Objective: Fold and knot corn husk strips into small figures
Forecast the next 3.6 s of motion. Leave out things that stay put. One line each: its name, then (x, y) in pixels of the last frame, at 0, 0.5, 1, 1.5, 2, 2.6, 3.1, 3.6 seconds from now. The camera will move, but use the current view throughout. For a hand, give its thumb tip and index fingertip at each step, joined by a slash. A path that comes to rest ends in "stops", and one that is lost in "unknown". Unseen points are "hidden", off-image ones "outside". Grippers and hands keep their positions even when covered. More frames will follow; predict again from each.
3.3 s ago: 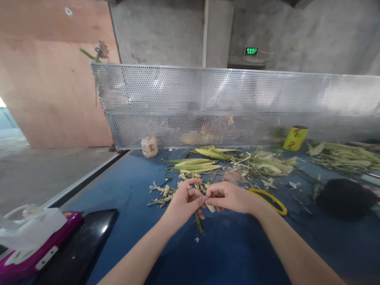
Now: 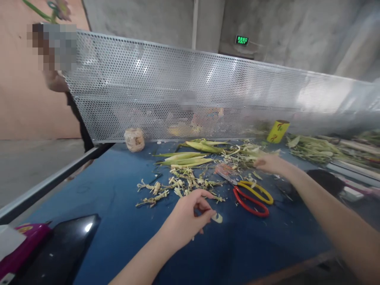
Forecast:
small pale corn husk piece: hidden hidden hidden (178, 157) (171, 165) (165, 163) (172, 167) (161, 169)
left hand: (214, 211)/(214, 201) (201, 193)/(199, 186) (194, 191)/(196, 184) (194, 193)/(198, 188) (198, 197)/(201, 194) (198, 197)/(201, 196) stops
right hand: (257, 169)/(254, 170) (200, 202)/(197, 195) (195, 177)/(196, 183) (178, 158)/(177, 161) (172, 163)/(171, 163) (167, 163)/(168, 163) (172, 165)/(172, 165) (161, 169)/(162, 168)

